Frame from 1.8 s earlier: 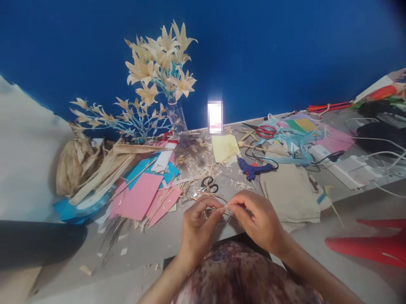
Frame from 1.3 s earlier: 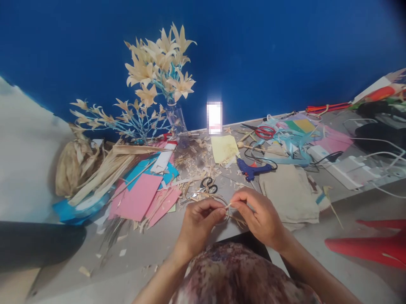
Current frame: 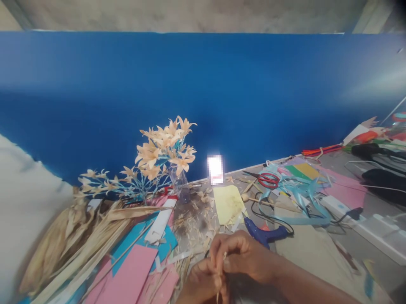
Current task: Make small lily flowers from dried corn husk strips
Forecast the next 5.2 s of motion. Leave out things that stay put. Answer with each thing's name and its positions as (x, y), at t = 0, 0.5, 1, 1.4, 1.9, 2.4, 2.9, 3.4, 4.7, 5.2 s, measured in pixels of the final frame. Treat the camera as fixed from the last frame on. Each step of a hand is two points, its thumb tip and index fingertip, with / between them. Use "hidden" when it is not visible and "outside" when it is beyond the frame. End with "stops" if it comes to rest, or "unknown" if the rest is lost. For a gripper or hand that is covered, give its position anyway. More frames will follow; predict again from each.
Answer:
thin husk-wrapped flower stem: (223, 262) (221, 246) (220, 240) (229, 222) (232, 228) (230, 230) (228, 226) (224, 232) (201, 230) (206, 231)
narrow corn husk strip: hidden hidden (218, 254) (188, 236) (122, 250) (207, 226) hidden hidden hidden hidden
right hand: (223, 269)/(217, 277) (219, 259)/(218, 259) (217, 240)/(219, 245) (232, 211)/(234, 217) (234, 213)/(237, 219) (232, 226)/(233, 228) (228, 230)/(228, 230) (224, 238)/(226, 242) (258, 185)/(259, 181) (264, 179)/(265, 174)

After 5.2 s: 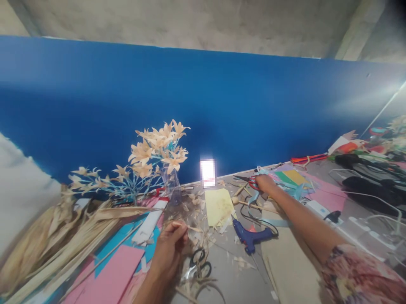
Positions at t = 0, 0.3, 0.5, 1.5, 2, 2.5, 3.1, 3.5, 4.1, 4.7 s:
thin husk-wrapped flower stem: (193, 229) (190, 227) (191, 230) (215, 270) (227, 276) (206, 284) (163, 277) (161, 257) (211, 293) (212, 273)
red-handled scissors: (252, 182) (263, 177) (265, 222) outside outside (285, 289) (260, 192) (254, 190) stops
left hand: (188, 223)/(183, 229) (185, 225)/(180, 231) (183, 229)/(179, 234) (218, 268)/(210, 274) (230, 273)/(223, 278) (208, 274)/(200, 281) (164, 273)/(158, 289) (164, 254)/(159, 259) (214, 298)/outside (165, 275)/(171, 260)
right hand: (254, 183)/(255, 178) (267, 186)/(263, 181) (259, 232)/(254, 221) outside outside (267, 279)/(270, 282) (259, 191)/(265, 193) (252, 190)/(256, 189) (209, 301)/(211, 295) (206, 275)/(213, 282)

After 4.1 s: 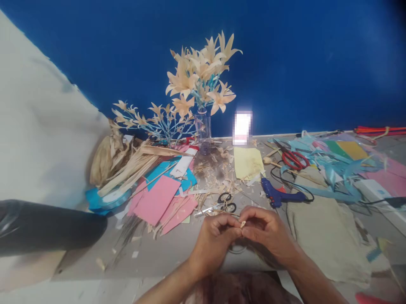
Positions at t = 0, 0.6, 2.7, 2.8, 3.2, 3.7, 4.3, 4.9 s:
thin husk-wrapped flower stem: (242, 225) (249, 214) hidden hidden (234, 195) stops
bundle of dried corn husks: (117, 165) (117, 165) (90, 131) (96, 140) (117, 153) (110, 152) (114, 150) (122, 152)
left hand: (246, 229)/(245, 236) (201, 203)/(204, 194) (83, 135)/(60, 126) (95, 139)/(71, 128) (155, 169)/(148, 156) (135, 153)/(133, 154) (127, 148)/(126, 148) (139, 159)/(131, 143)
right hand: (241, 230)/(240, 226) (245, 214)/(248, 219) unknown

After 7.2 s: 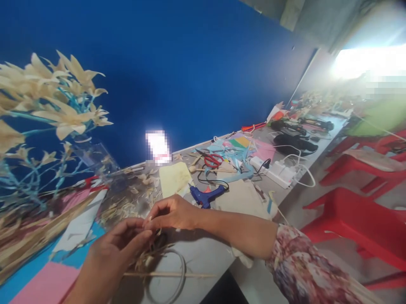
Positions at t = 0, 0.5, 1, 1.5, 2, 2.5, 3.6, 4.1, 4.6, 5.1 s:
thin husk-wrapped flower stem: (148, 223) (148, 221) (145, 224) (145, 227) (146, 229) (144, 227) (142, 227) (138, 223) (134, 220) (138, 221)
blue hot glue gun: (205, 197) (205, 197) (205, 197) (205, 197) (205, 197) (205, 197) (202, 199) (205, 198) (196, 180) (183, 216)
right hand: (142, 231)/(148, 225) (141, 234)/(150, 223) (140, 233)/(147, 227) (142, 231)/(149, 230) (142, 231)/(149, 231) (144, 230)/(147, 229) (192, 194)/(194, 195) (217, 196)/(205, 194) (188, 194)/(186, 186) (174, 227)/(173, 219)

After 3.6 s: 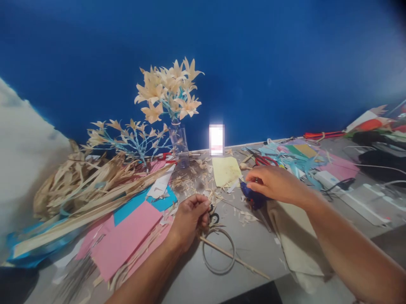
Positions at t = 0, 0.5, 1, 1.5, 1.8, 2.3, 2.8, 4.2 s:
thin husk-wrapped flower stem: (209, 198) (206, 194) (202, 191) (204, 193) stops
blue hot glue gun: (254, 196) (252, 197) (253, 175) (235, 205) (234, 206) (233, 207) (234, 207) (253, 188)
left hand: (212, 202)/(207, 206) (210, 197)/(203, 200) (205, 194)/(200, 196) (206, 196)/(202, 199) (206, 197)/(202, 200) (206, 197)/(202, 199) (207, 199)/(204, 202) (206, 197)/(201, 204)
right hand: (250, 186)/(251, 189) (271, 199)/(256, 193) (249, 185)/(247, 177) (231, 210)/(230, 203) (230, 212)/(228, 205) (229, 212)/(231, 207) (231, 211)/(230, 206) (265, 191)/(253, 185)

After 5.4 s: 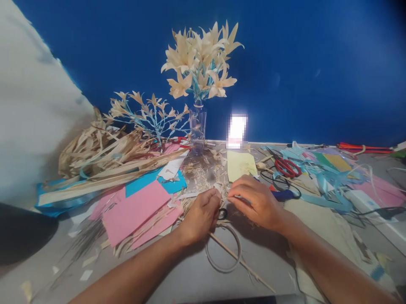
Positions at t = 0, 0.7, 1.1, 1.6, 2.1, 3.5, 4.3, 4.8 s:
thin husk-wrapped flower stem: (221, 198) (226, 197) (220, 191) (213, 180) hidden (200, 172) (210, 179) (211, 179)
small corn husk petal: hidden hidden (243, 184) (242, 185) hidden (215, 173) (222, 187) (220, 188)
left hand: (224, 193)/(216, 208) (229, 196)/(224, 205) (222, 191)/(217, 198) (213, 183)/(209, 188) unknown
right hand: (232, 198)/(228, 200) (238, 189)/(233, 187) (250, 173)/(248, 182) (246, 173)/(243, 178) (238, 150)/(239, 161) (218, 168)/(222, 175) (225, 188)/(226, 192) (225, 183)/(224, 187)

